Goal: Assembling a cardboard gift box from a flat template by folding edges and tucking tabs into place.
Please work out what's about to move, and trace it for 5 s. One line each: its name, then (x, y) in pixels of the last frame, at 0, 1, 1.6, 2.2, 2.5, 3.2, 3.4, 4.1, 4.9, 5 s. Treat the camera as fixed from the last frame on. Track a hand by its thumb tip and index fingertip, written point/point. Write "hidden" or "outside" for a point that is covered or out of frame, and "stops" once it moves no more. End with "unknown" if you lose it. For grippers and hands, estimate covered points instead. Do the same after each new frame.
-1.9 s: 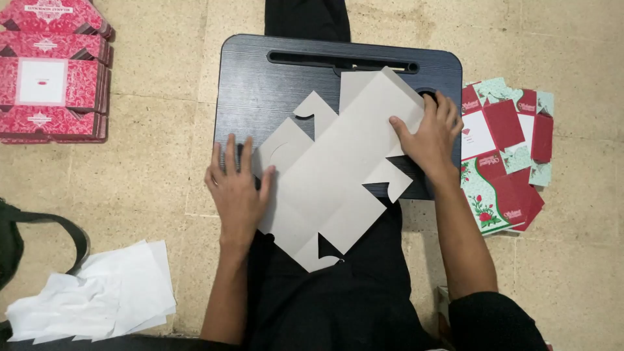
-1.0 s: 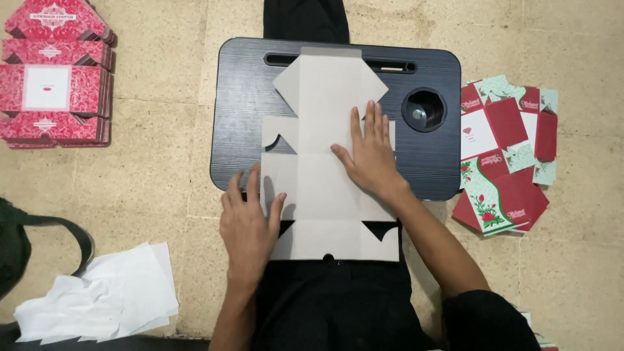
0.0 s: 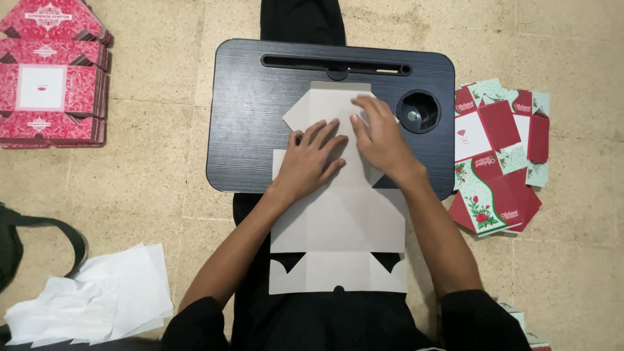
left hand: (346, 160)/(346, 138) (332, 107)/(327, 78) (331, 112)/(331, 77) (318, 81)/(316, 76) (311, 81)/(306, 76) (325, 86)/(317, 81) (322, 85)/(313, 83) (318, 80)/(312, 80) (311, 79)/(309, 72) (312, 79)/(309, 73)
right hand: (351, 115)/(350, 102) (338, 94)/(347, 75) (336, 109)/(344, 81) (338, 109)/(340, 87) (338, 109)/(339, 90) (335, 78)/(348, 45) (322, 79)/(354, 37) (320, 85)/(352, 42) (354, 87)/(363, 52) (357, 87)/(363, 50)

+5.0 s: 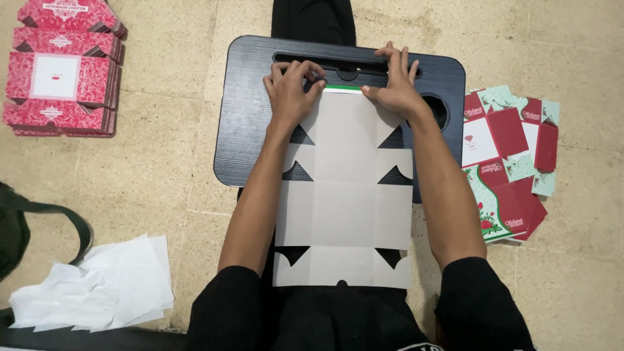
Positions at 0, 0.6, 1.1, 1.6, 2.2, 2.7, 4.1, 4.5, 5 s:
left hand: (323, 83)/(321, 77) (325, 85)/(321, 82) (372, 80)/(338, 75) (345, 89)/(329, 76) (317, 89)/(303, 84) (318, 83)/(303, 84) (351, 137)/(354, 126) (359, 148)/(368, 132) (353, 129)/(359, 110)
right hand: (367, 93)/(375, 57) (379, 98)/(376, 61) (363, 98)/(375, 60) (368, 96)/(377, 63) (374, 97)/(378, 62) (404, 70)/(404, 52) (397, 133)/(392, 110) (379, 147)/(379, 114) (365, 157)/(363, 120)

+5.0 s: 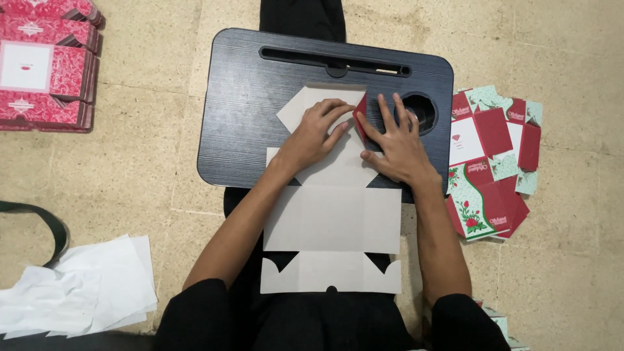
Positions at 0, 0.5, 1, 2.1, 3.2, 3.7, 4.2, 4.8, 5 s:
right hand: (358, 154)/(357, 117) (377, 108)/(380, 92) (371, 87)/(401, 58) (367, 114)/(401, 65) (373, 99)/(408, 66) (365, 90)/(400, 53) (364, 108)/(404, 63) (364, 141)/(392, 92) (364, 147)/(390, 95)

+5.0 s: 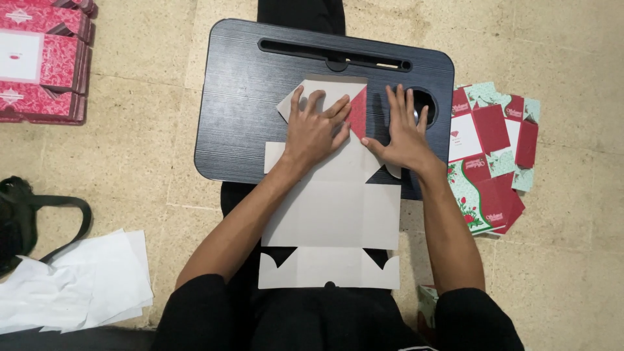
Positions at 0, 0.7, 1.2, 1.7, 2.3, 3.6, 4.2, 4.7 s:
left hand: (346, 122)/(350, 105) (347, 123)/(354, 102) (332, 108)/(344, 98) (310, 88)/(311, 80) (309, 117)/(317, 98) (312, 93)/(309, 87) (312, 117)/(310, 87) (309, 131)/(311, 86)
right hand: (364, 142)/(390, 89) (362, 144)/(392, 90) (337, 159)/(330, 145) (316, 158)/(325, 120) (315, 157)/(325, 102) (321, 143)/(332, 106) stops

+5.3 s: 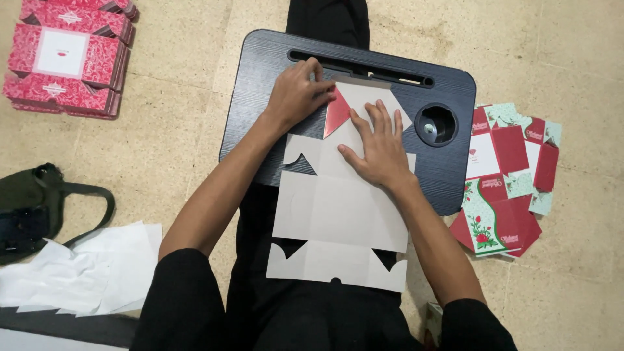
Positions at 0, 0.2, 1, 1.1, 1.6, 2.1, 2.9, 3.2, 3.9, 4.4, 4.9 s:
red and green floral cardboard box template: (345, 180) (345, 180) (345, 179) (344, 180) (344, 181) (344, 181) (345, 182) (344, 181) (340, 164) (344, 174) (343, 172)
left hand: (334, 93)/(332, 84) (333, 97)/(332, 86) (330, 142)/(330, 84) (330, 142)/(332, 84) (332, 93)/(332, 84) (330, 117)/(327, 90) (344, 124)/(327, 80) (323, 112)/(318, 63) (320, 95)/(325, 68) (308, 136)/(319, 140) (331, 162)/(325, 137)
right hand: (341, 147)/(354, 111) (341, 148)/(354, 111) (340, 147)/(354, 110) (340, 148)/(354, 111) (341, 148)/(354, 111) (341, 147)/(354, 111) (390, 111)/(383, 93) (391, 121)/(402, 118) (409, 110)/(415, 95) (402, 140)/(399, 142) (378, 154)/(382, 139)

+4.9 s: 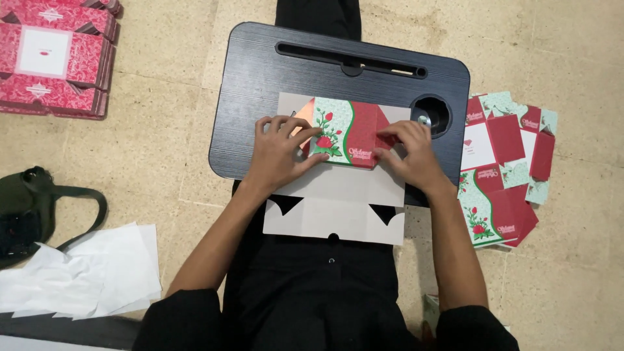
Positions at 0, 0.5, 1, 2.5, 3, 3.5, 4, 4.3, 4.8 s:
left hand: (327, 157)/(320, 131) (327, 154)/(322, 124) (329, 154)/(320, 123) (331, 153)/(331, 121) (336, 149)/(331, 119) stops
right hand: (374, 147)/(378, 132) (368, 152)/(370, 135) (361, 96)/(367, 77) (319, 101)/(331, 58) (346, 103)/(361, 60) (365, 105)/(380, 67) (373, 108)/(387, 68) (368, 92)/(378, 54) (317, 100)/(331, 50)

